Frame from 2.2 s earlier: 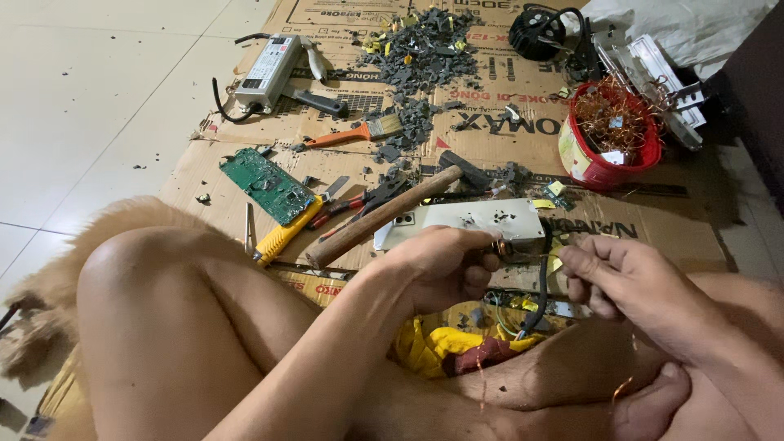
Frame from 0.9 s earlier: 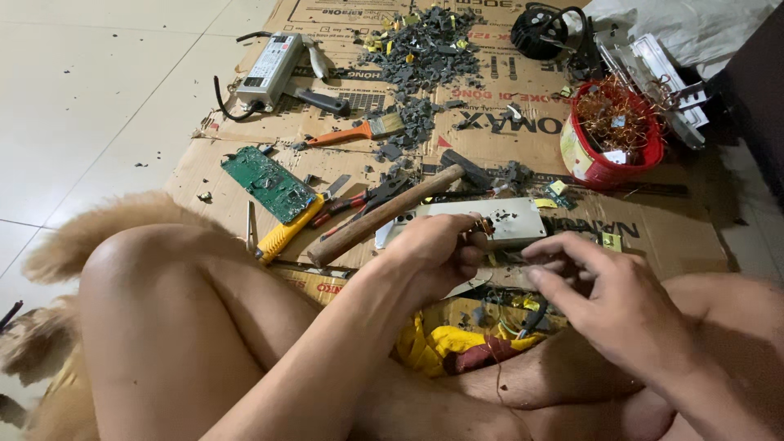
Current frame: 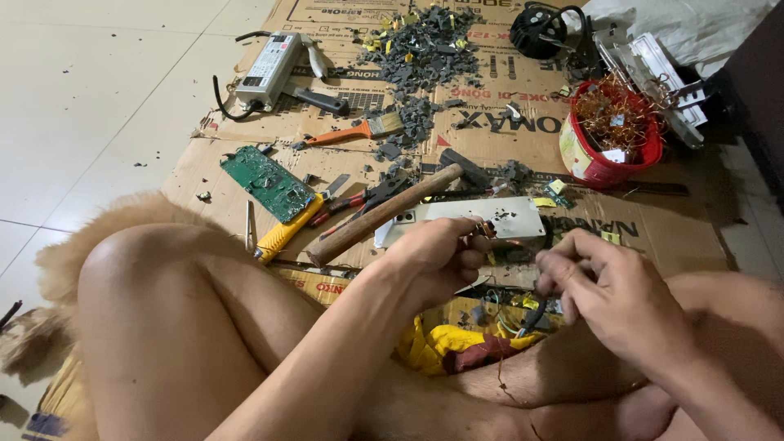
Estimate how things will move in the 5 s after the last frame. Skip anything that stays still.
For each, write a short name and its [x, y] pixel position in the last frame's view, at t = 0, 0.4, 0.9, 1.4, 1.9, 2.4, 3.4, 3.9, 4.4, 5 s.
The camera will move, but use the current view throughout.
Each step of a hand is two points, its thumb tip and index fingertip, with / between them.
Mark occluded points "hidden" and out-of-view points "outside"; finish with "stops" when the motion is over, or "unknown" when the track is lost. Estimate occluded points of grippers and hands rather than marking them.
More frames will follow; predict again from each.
small black coil bobbin: [485, 229] [490, 231] [507, 234] [491, 245] [523, 260] [535, 274] [505, 238] [501, 235] [496, 232] [518, 249]
thin copper wire strand: [527, 247] [522, 250] [531, 247] [529, 249] [553, 243] [560, 250] [559, 269] [542, 239] [555, 250] [531, 246]
left hand: [476, 225]/[478, 231] [483, 225]/[482, 232] [506, 225]/[504, 234] [485, 241]/[496, 250] [519, 248]/[517, 267] [535, 263]/[539, 268] [499, 226]/[508, 235] [492, 259]/[489, 269] [485, 236]/[504, 239] [511, 236]/[510, 245]
right hand: [541, 259]/[549, 282] [545, 258]/[553, 285] [536, 233]/[561, 299] [543, 235]/[565, 282] [563, 227]/[587, 253] [566, 235]/[568, 235] [548, 268]/[542, 260] [573, 230]/[576, 257] [561, 270]/[561, 287] [536, 261]/[518, 249]

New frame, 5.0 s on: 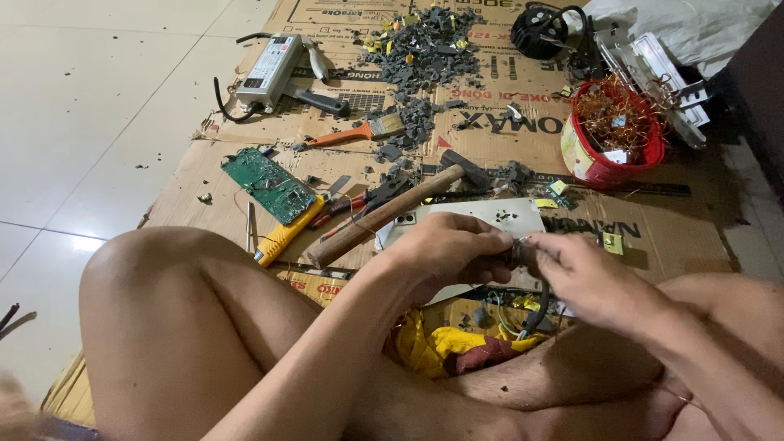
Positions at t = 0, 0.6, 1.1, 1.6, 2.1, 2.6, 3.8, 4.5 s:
small black coil bobbin: [518, 251] [496, 218] [501, 225] [505, 224] [533, 232] [531, 237] [492, 211] [524, 252]
thin copper wire strand: [532, 249] [564, 271] [522, 243] [539, 239] [550, 260] [548, 251] [541, 244] [521, 281]
left hand: [511, 239]/[510, 248] [483, 215]/[488, 217] [491, 221]/[495, 225] [499, 215]/[499, 224] [521, 224]/[520, 232] [521, 225]/[525, 236] [484, 201]/[485, 209] [524, 240]/[525, 247]
right hand: [537, 263]/[519, 251] [548, 271]/[533, 279] [525, 253]/[528, 255] [549, 246]/[525, 254] [556, 237]/[561, 278] [538, 249]/[554, 275] [552, 254]/[544, 259] [545, 253]/[532, 250]

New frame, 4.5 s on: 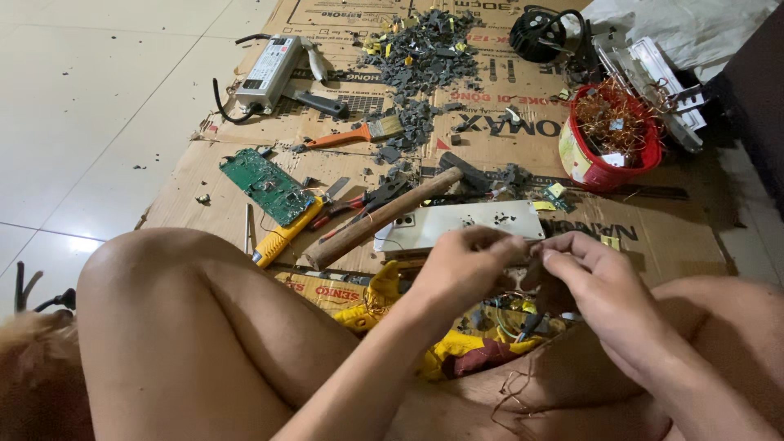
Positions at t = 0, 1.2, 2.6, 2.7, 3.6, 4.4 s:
thin copper wire strand: [521, 282] [458, 249] [526, 195] [520, 196] hidden [484, 208]
left hand: [523, 241]/[524, 249] [422, 194]/[413, 205] [524, 175]/[499, 216] [520, 170]/[480, 241] [396, 276]/[413, 255] [439, 159]/[409, 201]
right hand: [544, 254]/[531, 251] [462, 261]/[455, 259] [492, 235]/[483, 239] [479, 226]/[486, 235] [476, 330]/[479, 278] [519, 173]/[516, 188]

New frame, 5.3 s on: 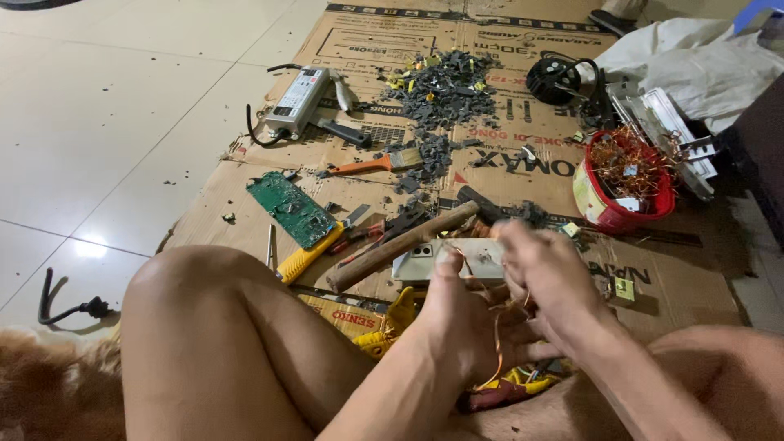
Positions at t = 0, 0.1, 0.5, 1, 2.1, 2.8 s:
thin copper wire strand: [500, 300] [488, 289] [512, 273] [495, 211] [547, 255] [516, 250]
left hand: [453, 248]/[520, 289] [464, 246]/[536, 284] [515, 225]/[529, 256] [483, 176]/[475, 192] [525, 248]/[514, 258] [504, 169]/[483, 212]
right hand: [499, 227]/[524, 265] [493, 256]/[519, 291] [515, 281]/[516, 261] [443, 362]/[415, 366] [578, 238]/[568, 252] [483, 329]/[483, 263]

